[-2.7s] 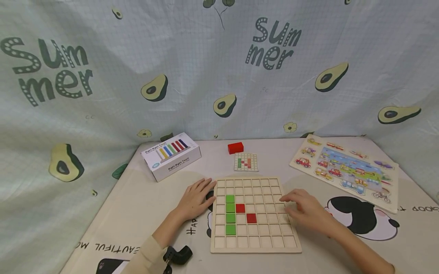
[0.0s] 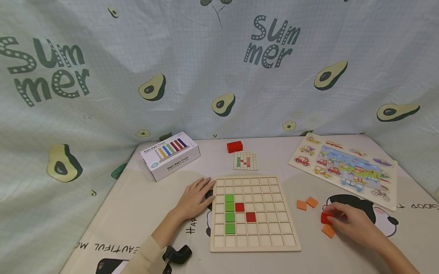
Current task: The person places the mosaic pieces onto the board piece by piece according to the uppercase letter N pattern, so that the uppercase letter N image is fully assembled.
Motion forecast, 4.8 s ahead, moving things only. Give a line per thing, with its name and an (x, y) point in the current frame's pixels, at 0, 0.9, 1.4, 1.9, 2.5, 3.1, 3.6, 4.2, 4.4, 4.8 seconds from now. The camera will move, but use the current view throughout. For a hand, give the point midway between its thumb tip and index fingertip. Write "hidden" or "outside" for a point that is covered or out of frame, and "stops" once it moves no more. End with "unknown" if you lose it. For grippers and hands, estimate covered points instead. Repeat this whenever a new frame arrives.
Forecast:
red square mosaic tile: (327, 218) (315, 215) (300, 215) (279, 219) (266, 226) stops
right hand: (321, 216) (312, 212) (295, 213) (275, 217) (261, 222) stops

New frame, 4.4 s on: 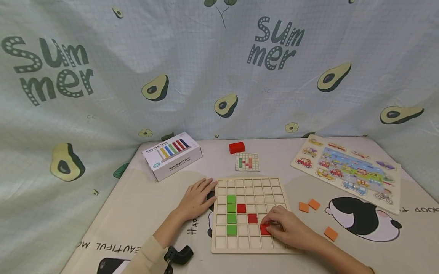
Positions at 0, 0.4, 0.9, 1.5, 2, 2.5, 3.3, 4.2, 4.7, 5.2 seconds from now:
orange square mosaic tile: (304, 207) (304, 207) (304, 207) (304, 207) (304, 207) (303, 207) (303, 206) (303, 207) (300, 208) (288, 209)
right hand: (261, 227) (262, 227) (263, 224) (273, 216) (291, 208) (300, 207) (299, 207) (300, 206) (297, 205) (284, 206)

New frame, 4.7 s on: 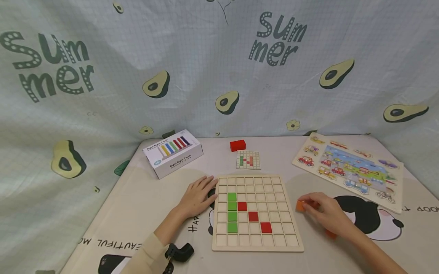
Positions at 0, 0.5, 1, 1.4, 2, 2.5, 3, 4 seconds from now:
orange square mosaic tile: (300, 206) (289, 207) (273, 210) (267, 215) stops
right hand: (297, 204) (285, 204) (269, 207) (262, 210) (260, 213) (260, 214) (260, 215) (264, 213)

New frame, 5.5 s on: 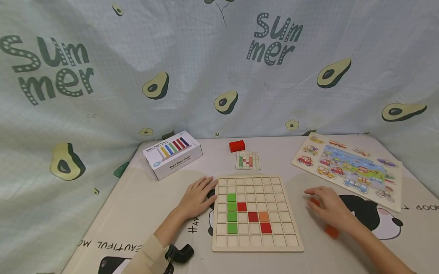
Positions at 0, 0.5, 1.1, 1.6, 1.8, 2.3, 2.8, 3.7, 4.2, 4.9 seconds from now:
orange square mosaic tile: (315, 202) (314, 202) (314, 202) (314, 202) (312, 203) (300, 204) (281, 203) (263, 205) stops
right hand: (302, 198) (308, 202) (310, 202) (310, 202) (309, 202) (296, 202) (278, 201) (258, 203) stops

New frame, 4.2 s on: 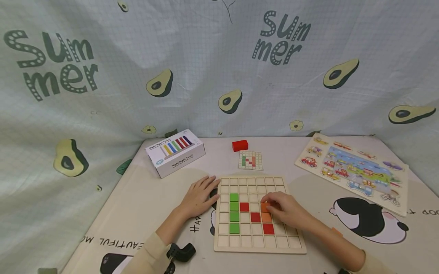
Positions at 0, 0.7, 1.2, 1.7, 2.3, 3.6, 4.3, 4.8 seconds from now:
right hand: (260, 205) (260, 205) (260, 205) (261, 205) (278, 203) (324, 226) (328, 233) (327, 233)

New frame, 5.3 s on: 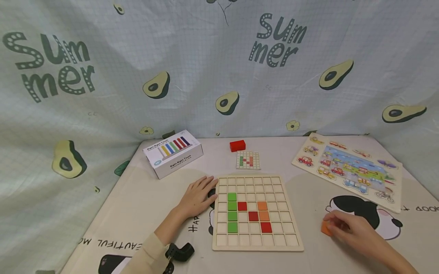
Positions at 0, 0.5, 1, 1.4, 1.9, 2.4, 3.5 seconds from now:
orange square mosaic tile: (327, 228) (305, 215) (283, 206) (271, 200) (262, 197) (262, 197) hidden
right hand: (322, 224) (301, 212) (280, 203) (267, 197) (259, 195) (258, 194) unknown

